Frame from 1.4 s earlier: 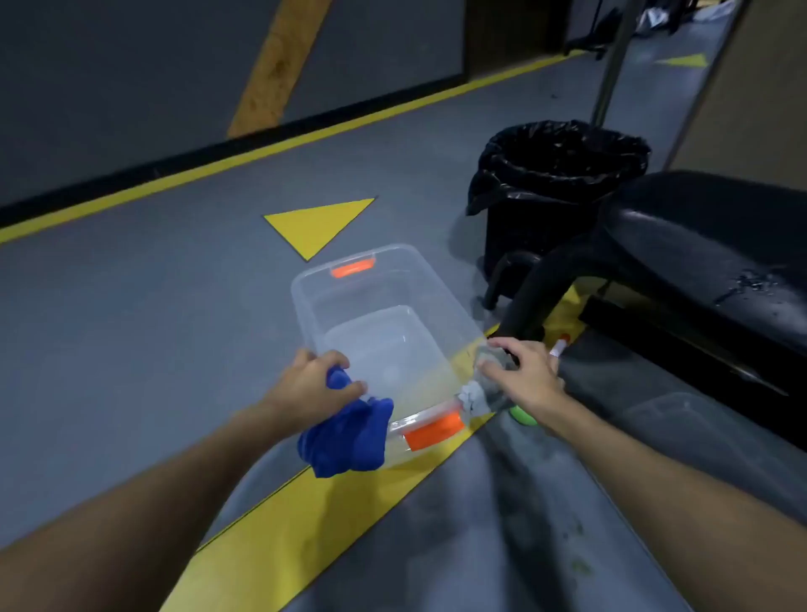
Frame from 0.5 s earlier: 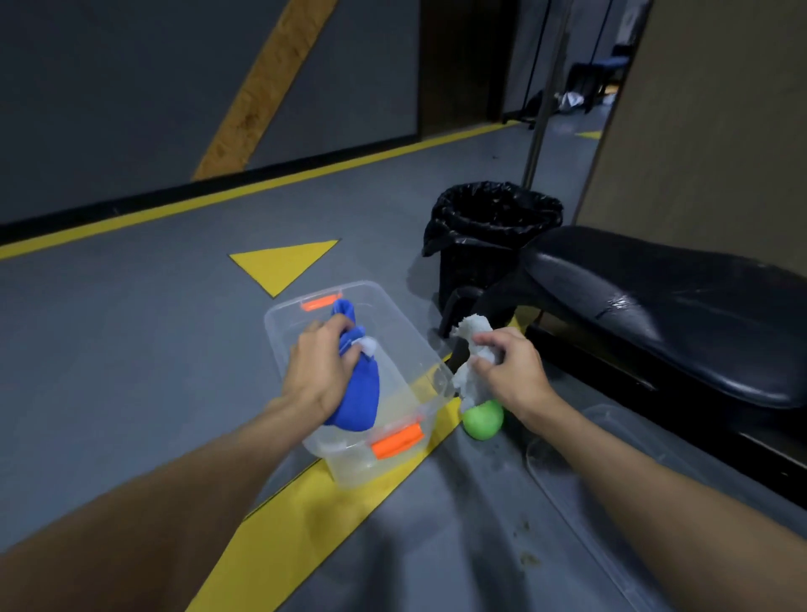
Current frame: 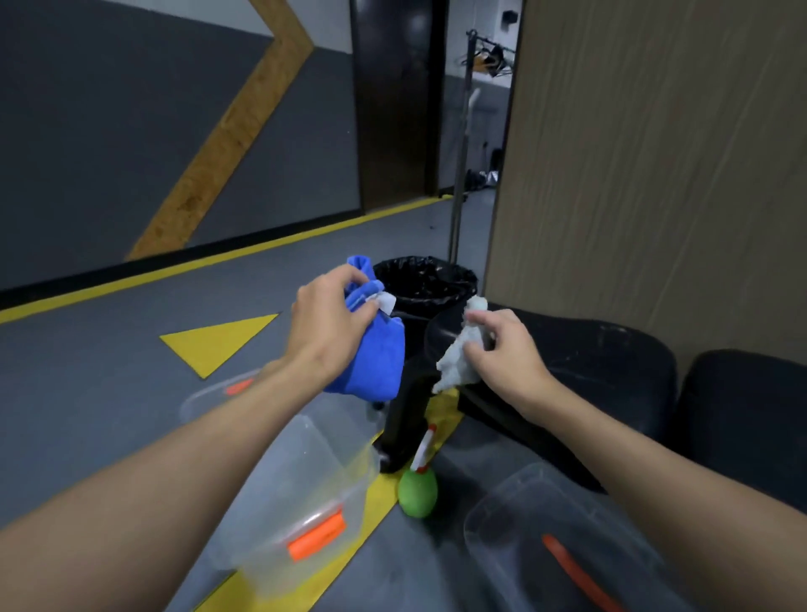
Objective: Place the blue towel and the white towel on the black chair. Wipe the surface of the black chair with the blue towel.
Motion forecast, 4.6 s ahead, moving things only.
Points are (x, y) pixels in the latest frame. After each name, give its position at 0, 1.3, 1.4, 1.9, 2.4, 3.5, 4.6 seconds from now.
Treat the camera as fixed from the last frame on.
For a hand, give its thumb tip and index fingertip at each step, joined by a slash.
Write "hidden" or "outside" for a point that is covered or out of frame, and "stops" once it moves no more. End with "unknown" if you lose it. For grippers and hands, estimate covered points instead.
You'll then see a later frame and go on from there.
blue towel: (372, 343) (533, 345) (525, 341) (526, 351) (533, 328) (536, 352) (557, 373)
white towel: (462, 350) (494, 312) (489, 306) (485, 311) (484, 312) (463, 305) (462, 306)
left hand: (376, 295)/(371, 289) (496, 307)/(504, 309) (495, 316)/(501, 315) (480, 311)/(497, 300) (480, 311)/(494, 298) (495, 315)/(506, 308) (504, 332)/(506, 318)
right hand: (470, 341)/(466, 310) (553, 321)/(568, 303) (525, 298)/(543, 285) (483, 346)/(507, 318) (499, 317)/(522, 313) (501, 346)/(523, 324) (528, 368)/(541, 341)

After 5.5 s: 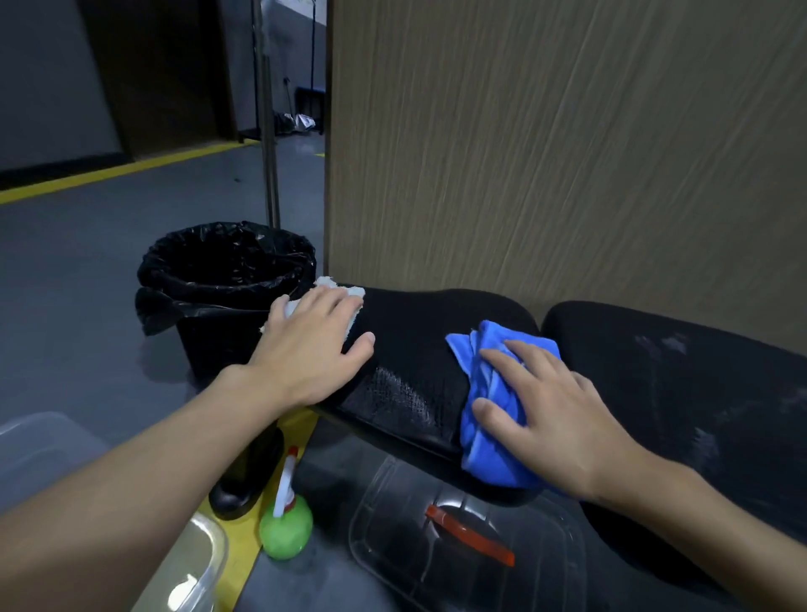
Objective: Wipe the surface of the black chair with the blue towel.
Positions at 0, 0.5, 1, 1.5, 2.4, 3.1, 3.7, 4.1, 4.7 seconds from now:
blue towel: (502, 397) (475, 324) (424, 321) (447, 335) (420, 386) (422, 393) (510, 446) (512, 398) (500, 322)
left hand: (372, 332)/(361, 303) (354, 323)/(355, 299) (339, 321)/(340, 321) (315, 319)/(331, 316) (312, 327)/(338, 311) (329, 328)/(346, 302) (437, 344)/(444, 321) (428, 328)/(431, 321) (422, 320)/(409, 300)
right hand: (481, 401)/(478, 348) (442, 296)/(453, 288) (395, 300)/(399, 279) (404, 327)/(425, 309) (340, 423)/(394, 340) (377, 498)/(401, 394) (466, 450)/(522, 387) (470, 371)/(512, 363) (461, 304)/(467, 281)

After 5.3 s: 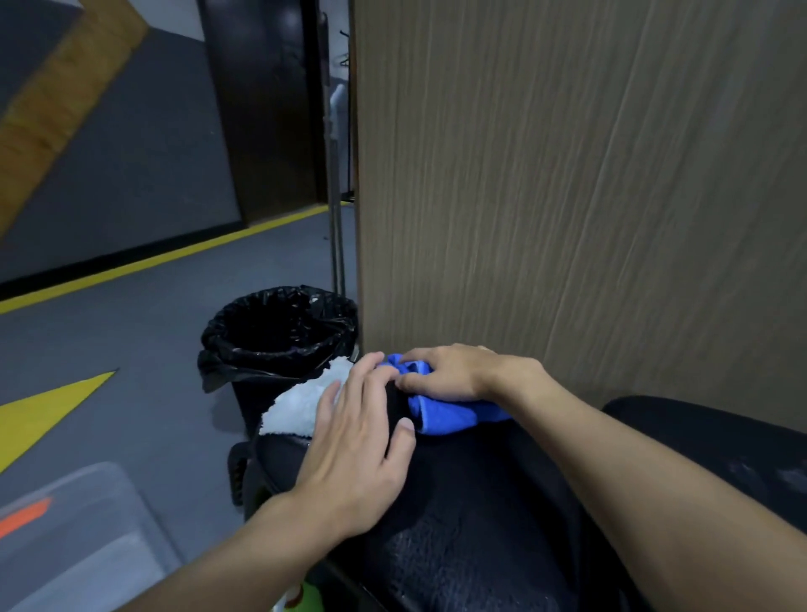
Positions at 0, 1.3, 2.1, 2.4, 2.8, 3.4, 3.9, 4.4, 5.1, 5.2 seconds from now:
blue towel: (444, 401) outside (701, 494) outside (773, 581) (760, 489) outside outside outside outside
left hand: (404, 419)/(400, 373) (581, 476)/(592, 471) (610, 483)/(605, 469) (625, 487)/(621, 495) (642, 506)/(630, 476) (672, 540)/(645, 478) (677, 546)/(674, 506) (751, 599)/(694, 501) outside/(754, 536) outside/(788, 552)
right hand: (396, 378)/(397, 360) outside/(628, 540) (639, 490)/(621, 448) outside/(686, 607) (719, 581)/(673, 500) (701, 474)/(682, 439) outside (784, 503)/(743, 435) outside outside

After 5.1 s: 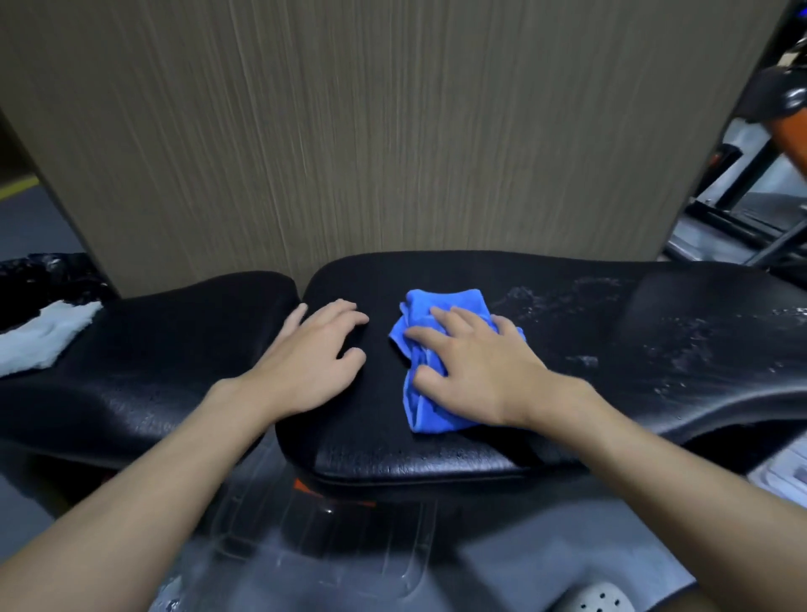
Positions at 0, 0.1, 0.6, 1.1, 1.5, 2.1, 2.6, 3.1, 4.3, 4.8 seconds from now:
blue towel: (451, 358) (461, 387) (464, 310) (472, 287) (507, 390) (504, 287) (525, 305) (566, 392) (612, 378) (575, 301)
left hand: (360, 345)/(369, 313) (376, 350)/(383, 314) (392, 350)/(388, 312) (420, 349)/(409, 309) (421, 348)/(409, 312) (469, 338)/(449, 311) (471, 340)/(449, 310) (469, 340)/(448, 310) (498, 329)/(490, 304) (514, 320)/(512, 303)
right hand: (416, 364)/(406, 328) (434, 397)/(413, 350) (430, 310)/(425, 287) (443, 286)/(442, 274) (486, 396)/(464, 347) (477, 285)/(470, 271) (496, 306)/(490, 291) (557, 402)/(512, 349) (590, 387)/(554, 342) (550, 299)/(540, 286)

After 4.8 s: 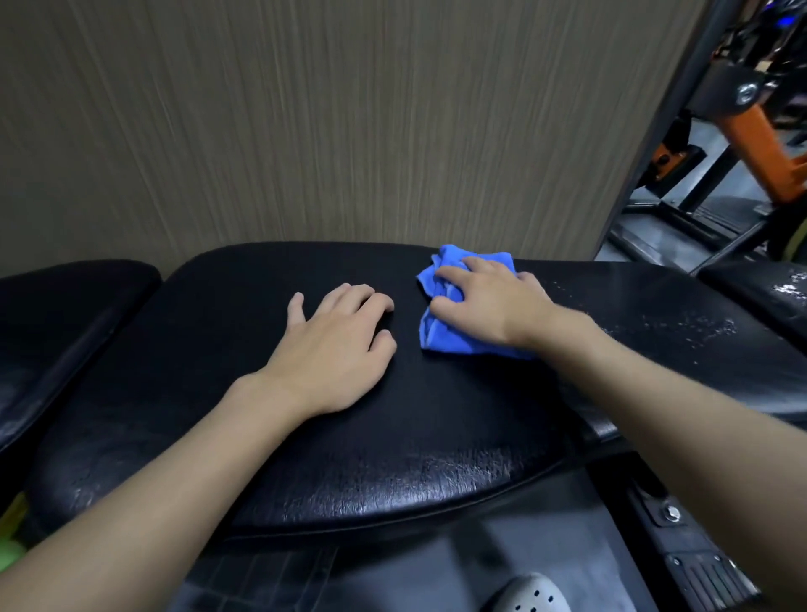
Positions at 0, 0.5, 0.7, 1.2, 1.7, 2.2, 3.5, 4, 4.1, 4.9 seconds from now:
blue towel: (469, 302) (486, 306) (515, 374) (518, 304) (534, 310) (577, 358) (604, 309) (614, 303) (636, 329) (627, 289)
left hand: (385, 324)/(393, 303) (385, 324)/(392, 304) (406, 325)/(412, 301) (448, 320)/(450, 300) (452, 318)/(450, 300) (495, 321)/(495, 294) (540, 327)/(534, 292) (543, 325)/(537, 291) (541, 327)/(535, 293) (588, 333)/(578, 295)
right hand: (434, 299)/(437, 284) (451, 304)/(453, 283) (489, 380)/(468, 331) (486, 296)/(482, 277) (500, 302)/(498, 280) (553, 355)/(523, 308) (579, 298)/(563, 276) (591, 293)/(578, 276) (617, 323)/(592, 294) (606, 258)/(601, 254)

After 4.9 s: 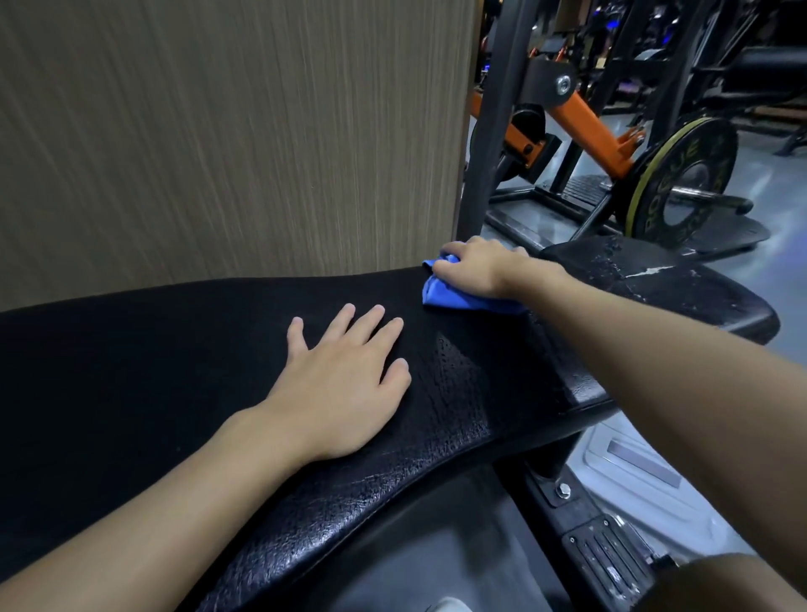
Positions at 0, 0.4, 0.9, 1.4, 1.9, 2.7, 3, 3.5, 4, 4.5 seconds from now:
blue towel: (467, 289) (526, 345) (549, 326) (530, 296) (574, 354) (559, 239) (527, 306) (510, 288) (480, 287) (301, 305)
left hand: (402, 355)/(399, 311) (402, 355)/(397, 311) (403, 356)/(400, 312) (405, 353)/(400, 311) (400, 356)/(397, 313) (404, 351)/(400, 309) (404, 352)/(400, 311) (319, 349)/(321, 307) (311, 350)/(315, 309) (101, 365)/(130, 324)
right hand: (437, 261)/(441, 256) (512, 345)/(487, 308) (521, 315)/(501, 285) (500, 285)/(495, 270) (539, 322)/(544, 257) (551, 219)/(584, 181) (517, 296)/(525, 283) (470, 273)/(478, 260) (449, 268)/(458, 246) (267, 280)/(283, 260)

